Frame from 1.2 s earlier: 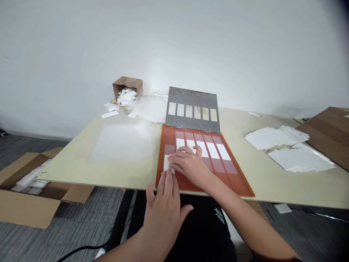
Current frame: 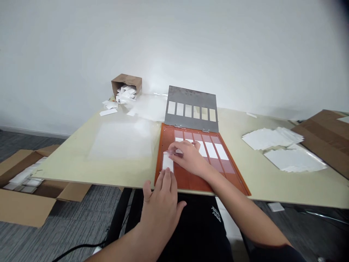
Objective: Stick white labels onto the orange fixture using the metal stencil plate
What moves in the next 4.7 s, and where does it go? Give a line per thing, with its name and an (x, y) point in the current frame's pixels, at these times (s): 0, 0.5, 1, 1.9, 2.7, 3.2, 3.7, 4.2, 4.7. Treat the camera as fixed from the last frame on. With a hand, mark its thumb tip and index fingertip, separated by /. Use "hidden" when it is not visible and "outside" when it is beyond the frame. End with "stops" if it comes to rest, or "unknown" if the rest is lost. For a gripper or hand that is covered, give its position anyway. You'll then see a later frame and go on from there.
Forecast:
white label with clear film: (168, 162) (167, 162) (167, 162) (167, 162) (167, 163) (168, 167) (193, 175) (258, 138) hidden
left hand: (180, 197)/(175, 175) (180, 196)/(175, 174) (181, 198)/(174, 174) (181, 197)/(174, 173) (177, 195)/(174, 175) (167, 192)/(175, 179) (182, 199)/(195, 195) (195, 184)/(196, 178) (194, 183)/(188, 169)
right hand: (172, 154)/(169, 152) (172, 159)/(170, 166) (174, 162)/(169, 168) (174, 164)/(169, 168) (183, 162)/(169, 168) (185, 165)/(172, 168) (201, 173)/(200, 155) (260, 139)/(258, 137) (219, 139)/(212, 137)

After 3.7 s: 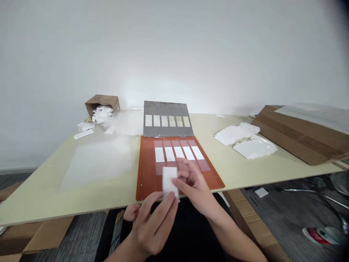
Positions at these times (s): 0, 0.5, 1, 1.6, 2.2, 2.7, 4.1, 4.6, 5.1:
white label with clear film: (170, 182) (225, 136) hidden hidden hidden hidden hidden hidden hidden
white label with clear film: (159, 154) (159, 154) (159, 154) (160, 154) (160, 155) (159, 155) (162, 174) stops
left hand: (164, 208)/(174, 200) (175, 190)/(175, 184) (174, 189)/(168, 177) (179, 193)/(166, 175) (181, 183)/(165, 165) (178, 173)/(163, 161) (175, 206)/(171, 184) unknown
right hand: (173, 178)/(174, 162) (226, 137)/(225, 135) (191, 143)/(187, 143) (166, 155)/(162, 160) (169, 156)/(160, 158) (164, 156)/(157, 150) (161, 175)/(164, 173) stops

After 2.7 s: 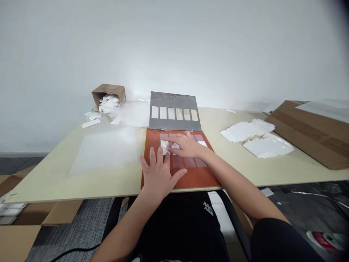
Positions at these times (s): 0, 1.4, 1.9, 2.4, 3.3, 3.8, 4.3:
white label with clear film: (165, 148) (167, 166) (167, 166) (167, 166) (167, 170) stops
left hand: (184, 167)/(169, 154) (179, 199)/(176, 177) unknown
right hand: (170, 148)/(163, 142) (166, 168)/(169, 166) (166, 166)/(168, 164) (167, 167)/(169, 165) (169, 167)/(167, 167) stops

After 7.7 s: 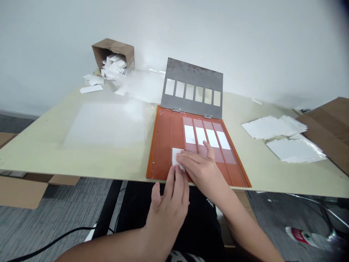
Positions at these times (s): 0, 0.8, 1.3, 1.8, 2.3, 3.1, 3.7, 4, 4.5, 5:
left hand: (183, 192)/(183, 173) (182, 191)/(183, 173) (182, 191)/(182, 174) (181, 192)/(183, 174) (181, 192)/(183, 174) (181, 192)/(183, 174) (181, 192)/(183, 175) (181, 192)/(184, 174) (183, 193)/(183, 173) (176, 186)/(184, 177)
right hand: (187, 161)/(179, 165) (185, 163)/(180, 168) (189, 159)/(180, 160) (187, 161)/(179, 164) (184, 163)/(177, 164) (184, 162)/(178, 163) (184, 162)/(177, 162) (184, 164)/(178, 166) (191, 168)/(178, 160) (206, 177)/(198, 166)

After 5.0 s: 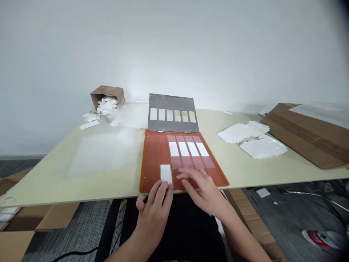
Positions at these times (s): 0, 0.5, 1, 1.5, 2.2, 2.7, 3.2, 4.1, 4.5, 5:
white label with clear film: (166, 175) (178, 181) (227, 133) hidden hidden hidden hidden hidden hidden hidden
white label with clear film: (174, 149) (174, 149) (174, 149) (174, 149) (174, 149) (175, 149) (175, 148) (175, 148) (174, 151) (178, 164)
left hand: (166, 195)/(172, 186) (173, 202)/(183, 195) (187, 186)/(188, 180) (190, 188)/(184, 173) (191, 190)/(184, 173) (201, 192)/(183, 166) (200, 178)/(181, 158) (204, 175)/(182, 161) (204, 176)/(183, 163) (212, 208)/(185, 179)
right hand: (186, 181)/(179, 173) (188, 184)/(189, 175) (230, 137)/(232, 133) (192, 145)/(188, 145) (185, 150)/(177, 154) (188, 151)/(177, 155) (178, 154)/(174, 148) (175, 145)/(172, 145) (176, 148)/(173, 149) (179, 163)/(176, 162)

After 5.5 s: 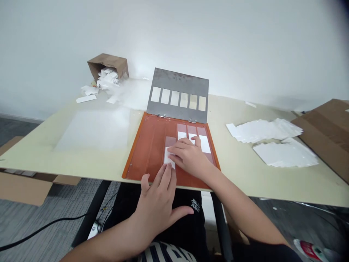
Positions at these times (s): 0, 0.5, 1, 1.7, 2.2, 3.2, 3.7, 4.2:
left hand: (194, 207)/(175, 170) (189, 203)/(175, 169) (189, 203)/(174, 169) (189, 203)/(175, 169) (188, 202)/(175, 169) (189, 203)/(175, 169) (189, 205)/(175, 171) (183, 201)/(174, 171)
right hand: (170, 153)/(170, 156) (173, 151)/(170, 155) (175, 148)/(168, 146) (175, 146)/(168, 139) (174, 155)/(172, 160) (177, 157)/(174, 164) (179, 158)/(163, 163) (181, 150)/(172, 147)

